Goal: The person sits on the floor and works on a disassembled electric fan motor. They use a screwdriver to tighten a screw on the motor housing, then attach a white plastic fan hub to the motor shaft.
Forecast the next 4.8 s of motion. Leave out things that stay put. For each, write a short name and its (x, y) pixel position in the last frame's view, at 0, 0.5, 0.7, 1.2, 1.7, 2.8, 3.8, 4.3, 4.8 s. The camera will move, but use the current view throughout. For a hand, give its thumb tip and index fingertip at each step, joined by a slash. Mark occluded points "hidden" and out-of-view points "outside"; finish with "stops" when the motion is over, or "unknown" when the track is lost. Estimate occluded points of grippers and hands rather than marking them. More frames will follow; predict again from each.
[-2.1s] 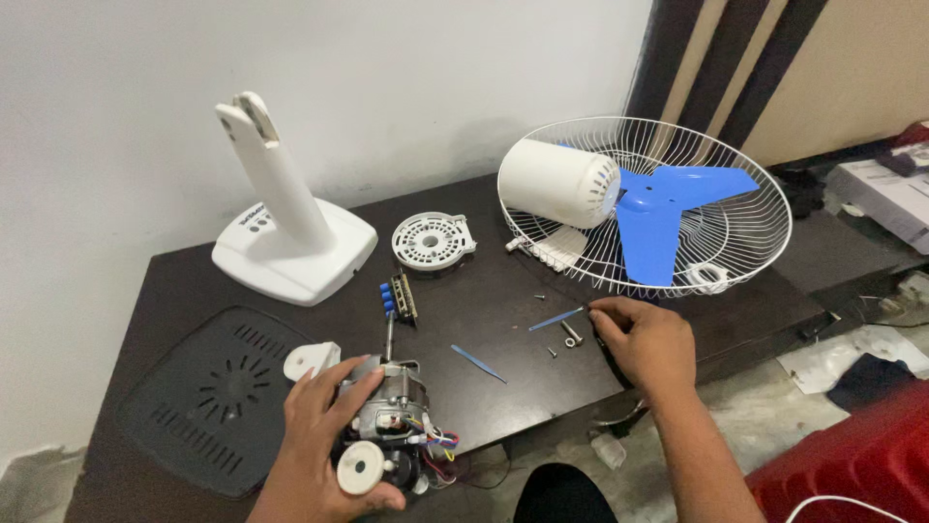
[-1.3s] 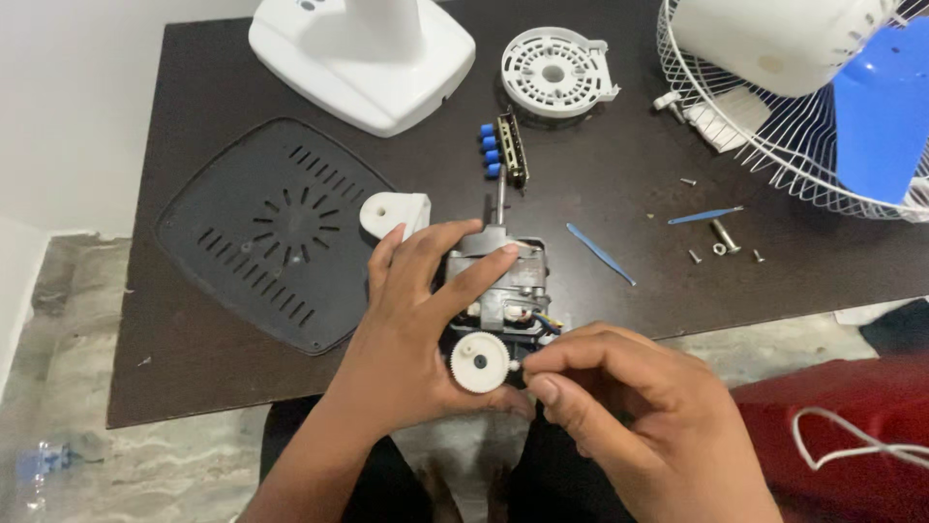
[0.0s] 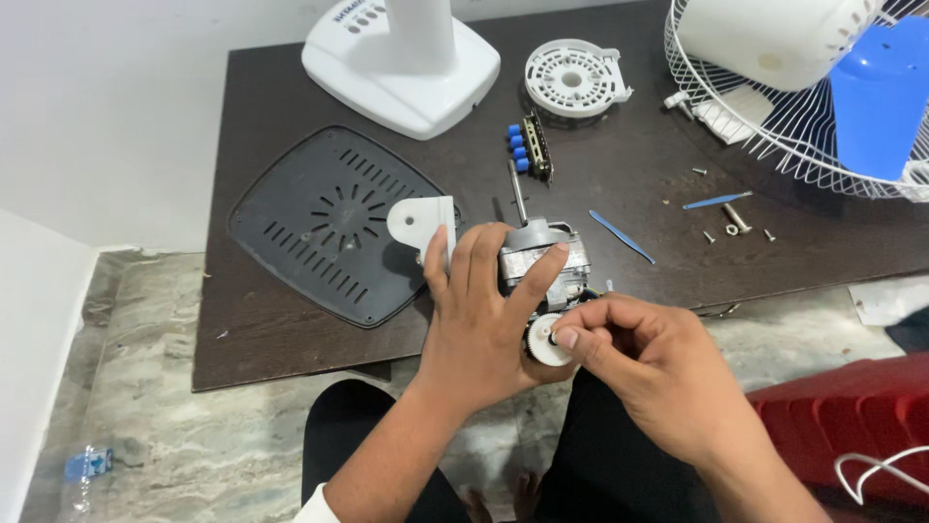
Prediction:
left hand: (585, 351)/(562, 248) (577, 371)/(551, 255) (576, 363)/(554, 252) (578, 364)/(555, 254) (575, 357)/(553, 250) (568, 339)/(547, 242) (573, 330)/(547, 239) (565, 330)/(554, 242) (560, 326)/(555, 241)
right hand: (572, 333)/(560, 336) (559, 354)/(566, 342) (561, 364)/(556, 339) (561, 364)/(560, 342) (552, 358)/(563, 344) (546, 350)/(558, 320) (543, 330)/(566, 331) (548, 335)/(571, 324) (546, 341)/(567, 318)

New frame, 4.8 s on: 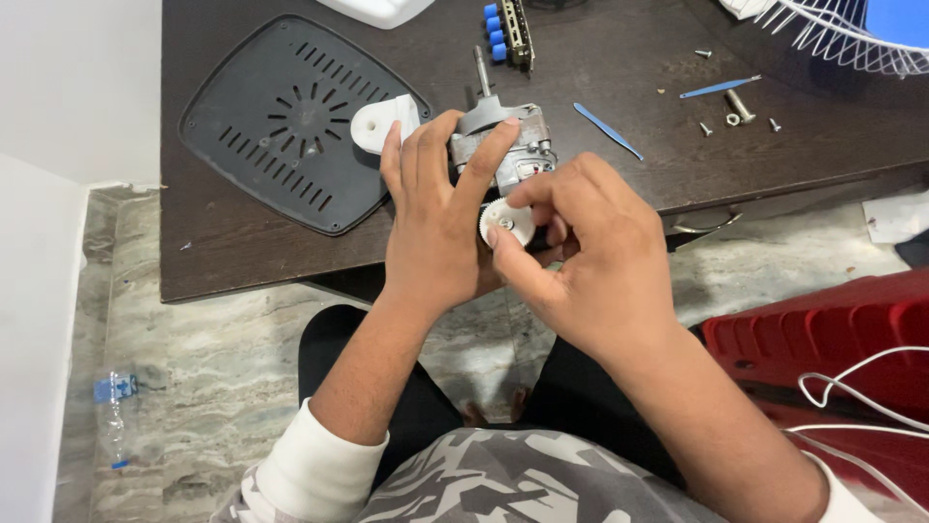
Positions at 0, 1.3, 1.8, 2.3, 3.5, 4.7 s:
metal fan motor with white gear and bracket: (504, 151) (505, 165) (502, 156) (501, 152) (506, 171) (556, 152)
thin blue screwdriver tool: (608, 131) (608, 131) (608, 131) (608, 131) (608, 131) (716, 199)
small silver screw: (507, 222) hidden hidden hidden (507, 242) (571, 215)
left hand: (525, 229)/(511, 124) (530, 253)/(511, 130) (537, 245)/(505, 122) (529, 243)/(502, 121) (559, 270)/(510, 134) (600, 241)/(579, 114)
right hand: (498, 235)/(520, 208) (514, 252)/(516, 234) (509, 237)/(509, 218) (502, 230)/(512, 212) (642, 183)/(643, 144) (732, 211)/(735, 200)

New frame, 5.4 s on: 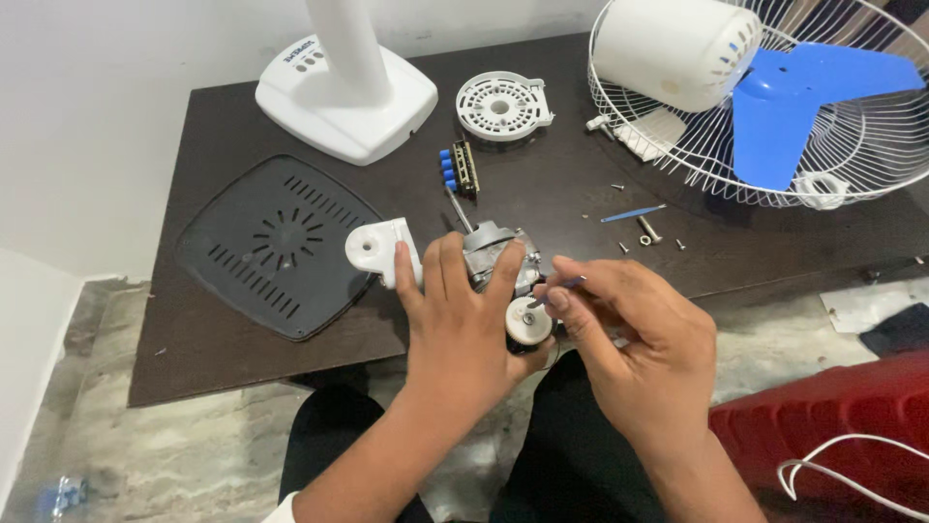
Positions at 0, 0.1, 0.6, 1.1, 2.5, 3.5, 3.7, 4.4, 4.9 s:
metal fan motor with white gear and bracket: (504, 269) (503, 269) (500, 269) (503, 273) (504, 277) (514, 278) (521, 272) (536, 277) (563, 271)
thin blue screwdriver tool: (557, 291) (555, 296) (546, 301) (541, 313) (540, 303) (543, 299) (539, 301) (547, 335) (633, 317)
small silver screw: (528, 318) (528, 319) (527, 321) (530, 330) (527, 334) hidden hidden hidden (587, 326)
left hand: (550, 346)/(518, 242) (550, 345)/(517, 244) (539, 346)/(513, 243) (542, 356)/(520, 248) (542, 353)/(518, 253) (565, 364)/(534, 253) (553, 371)/(540, 253) (567, 330)/(546, 244) (600, 343)/(578, 242)
right hand: (557, 297)/(565, 263) (557, 297)/(565, 258) (538, 305)/(547, 261) (541, 333)/(522, 301) (526, 314)/(553, 319) (531, 319)/(513, 284) (528, 325)/(509, 291) (542, 332)/(546, 312) (604, 323)/(633, 279)

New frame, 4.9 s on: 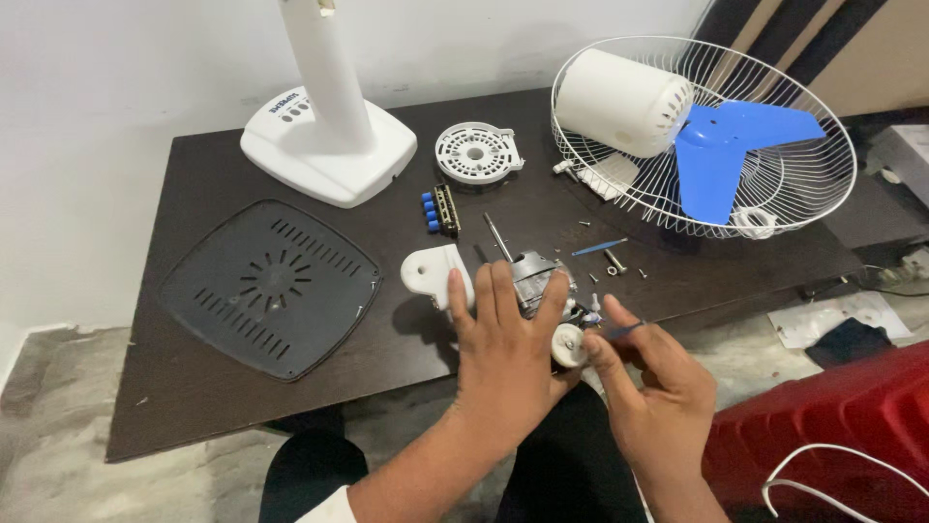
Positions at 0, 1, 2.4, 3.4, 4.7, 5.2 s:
thin blue screwdriver tool: (610, 336) (593, 336) (596, 340) (590, 342) hidden (605, 363)
left hand: (582, 361)/(558, 269) (572, 375)/(564, 270) (565, 367)/(562, 270) (563, 365)/(561, 268) (566, 386)/(570, 271) (560, 381)/(573, 275)
right hand: (585, 342)/(607, 301) (592, 364)/(585, 307) (617, 367)/(618, 341) (594, 347)/(591, 333) (608, 395)/(602, 369) (605, 381)/(610, 355)

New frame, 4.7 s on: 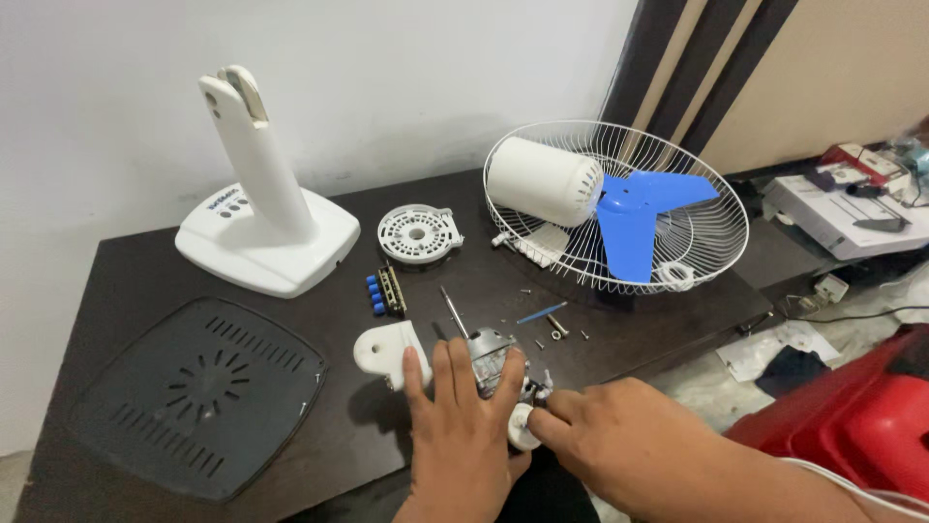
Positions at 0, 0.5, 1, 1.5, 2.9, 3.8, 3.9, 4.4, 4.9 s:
metal fan motor with white gear and bracket: (501, 372) (502, 370) (502, 362) (504, 362) (509, 362) (508, 378) (508, 374) (471, 375) (464, 374)
thin blue screwdriver tool: hidden (562, 427) (544, 423) (551, 420) (551, 425) (554, 433) (554, 434) (523, 328) (512, 328)
small silver screw: hidden (528, 425) (535, 418) (536, 421) (537, 423) (540, 430) (541, 431) (488, 429) (479, 430)
left hand: (528, 457)/(516, 340) (522, 452)/(519, 344) (523, 446)/(521, 343) (526, 444)/(523, 343) (521, 438)/(527, 345) (538, 434)/(536, 357) (541, 452)/(524, 355) (518, 442)/(474, 350) (520, 447)/(457, 347)
right hand: (567, 461)/(558, 435) (563, 446)/(565, 418) (569, 459)/(564, 430) (553, 417)/(554, 429) (561, 433)/(560, 421) (559, 441)/(560, 474) (560, 434)/(563, 464) (521, 335)/(513, 307) (522, 329)/(519, 308)

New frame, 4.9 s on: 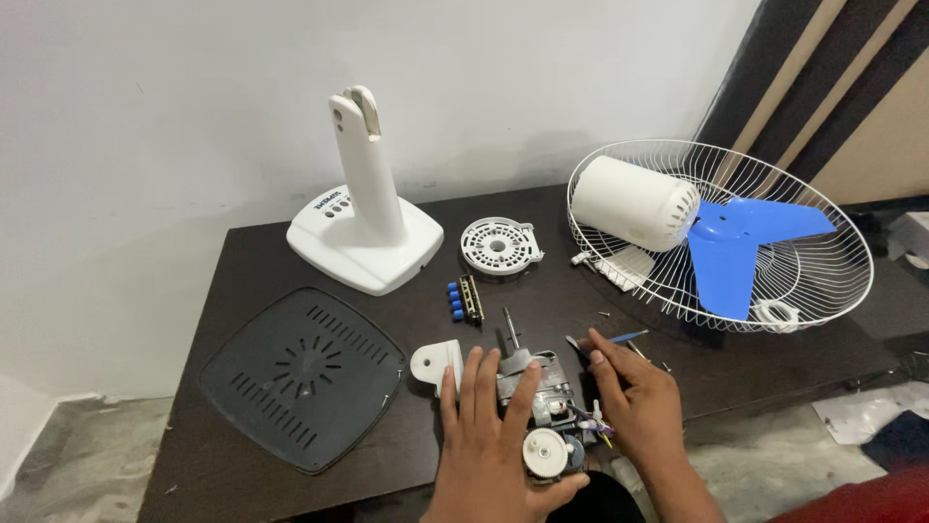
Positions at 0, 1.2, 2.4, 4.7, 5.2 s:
metal fan motor with white gear and bracket: (534, 394) (521, 397) (518, 383) (524, 402) (524, 406)
small silver screw: (544, 452) (480, 421) (476, 410) (486, 438) (490, 443)
left hand: (585, 477)/(530, 366) (486, 468)/(471, 392) (472, 437)/(474, 391) (470, 450)/(472, 412) (482, 451)/(482, 420)
right hand: (596, 356)/(594, 333) (577, 406)/(602, 330) outside unknown

